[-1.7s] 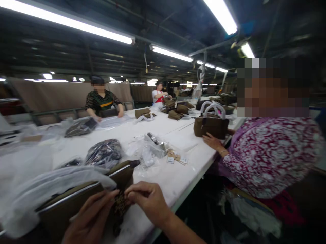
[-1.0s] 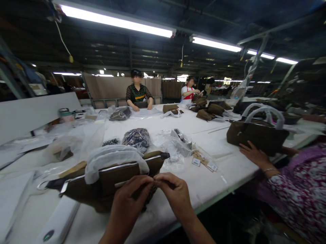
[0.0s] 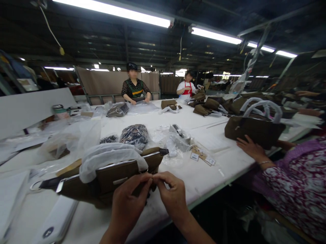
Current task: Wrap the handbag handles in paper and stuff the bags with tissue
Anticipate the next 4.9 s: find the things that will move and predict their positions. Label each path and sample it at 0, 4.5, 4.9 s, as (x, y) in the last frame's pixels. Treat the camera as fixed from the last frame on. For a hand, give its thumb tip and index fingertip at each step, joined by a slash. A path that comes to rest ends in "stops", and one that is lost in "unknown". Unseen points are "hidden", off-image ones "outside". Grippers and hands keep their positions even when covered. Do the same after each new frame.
white wrapping paper sheet: hidden (162, 185) (167, 189)
leopard-print flower charm with tassel: (152, 184) hidden (142, 172)
right hand: (156, 178)/(151, 180) (162, 167)/(157, 163) (172, 176)/(171, 164)

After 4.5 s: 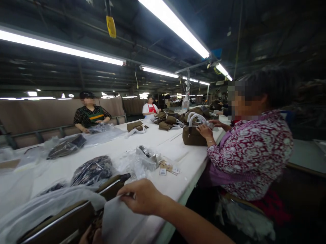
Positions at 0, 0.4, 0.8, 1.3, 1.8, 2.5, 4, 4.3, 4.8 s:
white wrapping paper sheet: (122, 222) (131, 225) (129, 234) (136, 221) (129, 233) outside outside (96, 243) (99, 234)
leopard-print flower charm with tassel: hidden (101, 220) (100, 224) (105, 217) (100, 229) (101, 227) (104, 228) (104, 227) (105, 225)
right hand: (121, 200)/(116, 198) (135, 205)/(134, 192) (129, 202)/(128, 193) (139, 243)/(136, 232) (132, 233)/(125, 234) outside (105, 223)/(102, 216) (104, 223)/(102, 215) (107, 221)/(106, 216)

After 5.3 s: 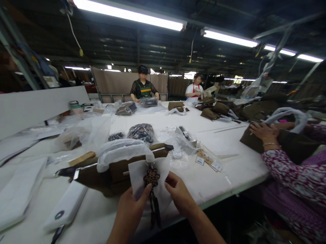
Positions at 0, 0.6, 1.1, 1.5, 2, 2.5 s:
white wrapping paper sheet: (149, 183) (145, 182) (145, 186) (146, 183) (147, 170) (146, 183)
leopard-print flower charm with tassel: (151, 178) (147, 174) (147, 172) hidden hidden hidden
left hand: (151, 185)/(150, 184) (150, 183)/(148, 184) (150, 183)/(149, 183) (141, 182)/(138, 169) (143, 181)/(139, 164) (140, 185)/(137, 168)

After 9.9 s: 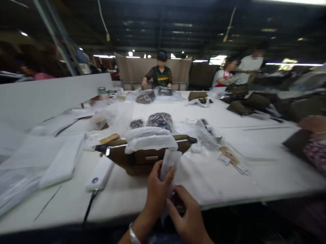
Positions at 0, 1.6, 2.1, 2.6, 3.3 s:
white wrapping paper sheet: (170, 175) hidden hidden hidden (168, 182)
right hand: (168, 202)/(167, 196) (219, 128)/(218, 130) (223, 140)/(222, 145) (214, 166)/(210, 168) (169, 180)/(172, 181)

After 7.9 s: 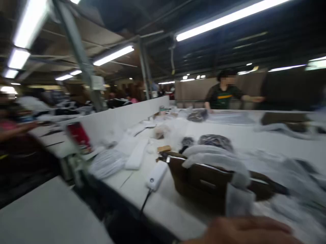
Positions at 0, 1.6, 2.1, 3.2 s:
olive-brown handbag with wrapped handles: (211, 182) (211, 182) (211, 182) (207, 177)

